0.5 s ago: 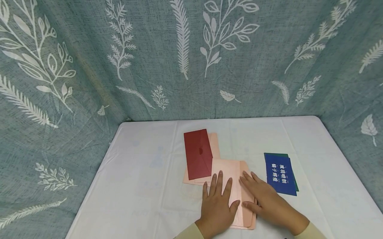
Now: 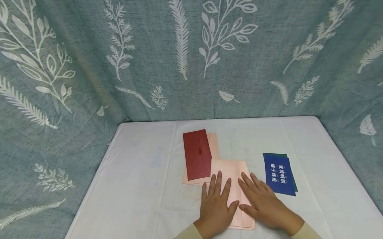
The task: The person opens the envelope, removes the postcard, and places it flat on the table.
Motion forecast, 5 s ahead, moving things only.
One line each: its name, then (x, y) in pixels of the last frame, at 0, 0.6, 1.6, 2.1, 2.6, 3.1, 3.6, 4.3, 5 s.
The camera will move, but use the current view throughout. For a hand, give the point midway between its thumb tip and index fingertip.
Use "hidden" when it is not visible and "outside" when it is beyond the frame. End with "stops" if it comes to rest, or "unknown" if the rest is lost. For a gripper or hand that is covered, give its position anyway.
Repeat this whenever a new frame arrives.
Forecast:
left hand: (225, 187) (224, 188) (201, 163) (181, 155) (169, 152) (168, 150) (169, 147) (183, 151) (186, 156)

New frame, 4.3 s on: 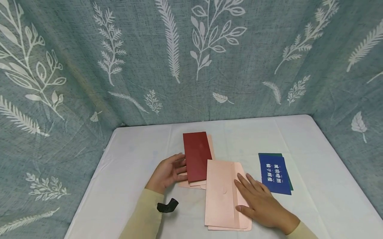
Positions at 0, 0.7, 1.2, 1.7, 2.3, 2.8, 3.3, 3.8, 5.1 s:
red envelope: (197, 157) (198, 157) (196, 156) (188, 151) (185, 149) (196, 155) (207, 168) (217, 182) (222, 194)
left hand: (178, 153) (182, 159) (180, 159) (172, 157) (168, 156) (177, 161) (187, 171) (196, 183) (199, 192)

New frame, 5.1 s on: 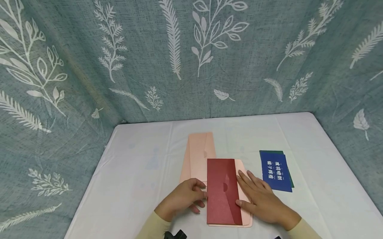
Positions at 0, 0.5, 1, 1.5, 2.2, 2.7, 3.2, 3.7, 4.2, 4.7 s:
left hand: (200, 189) (199, 173) (211, 189) (213, 196) unknown

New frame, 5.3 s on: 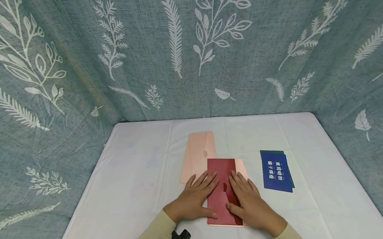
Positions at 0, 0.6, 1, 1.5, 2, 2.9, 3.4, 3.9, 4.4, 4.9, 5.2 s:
right hand: (219, 187) (222, 185) (227, 182) (229, 179) (233, 177) (233, 181) stops

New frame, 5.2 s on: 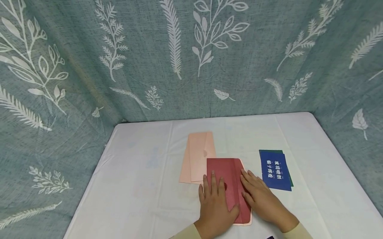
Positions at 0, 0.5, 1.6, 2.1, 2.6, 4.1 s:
left hand: (221, 188) (220, 188) (227, 198) stops

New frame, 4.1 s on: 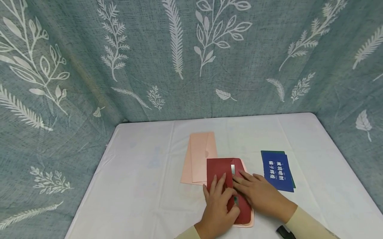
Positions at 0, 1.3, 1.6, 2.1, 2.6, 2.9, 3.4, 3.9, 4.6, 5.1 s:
green postcard with white text: (234, 178) (237, 186) (240, 185) (242, 183) stops
left hand: (228, 198) (228, 198) (229, 197) (229, 197) (228, 198) (228, 198) (227, 197) (226, 191) stops
right hand: (227, 187) (231, 187) (234, 185) (238, 183) (242, 183) (242, 183) (245, 175) (253, 164) (246, 168) (242, 171)

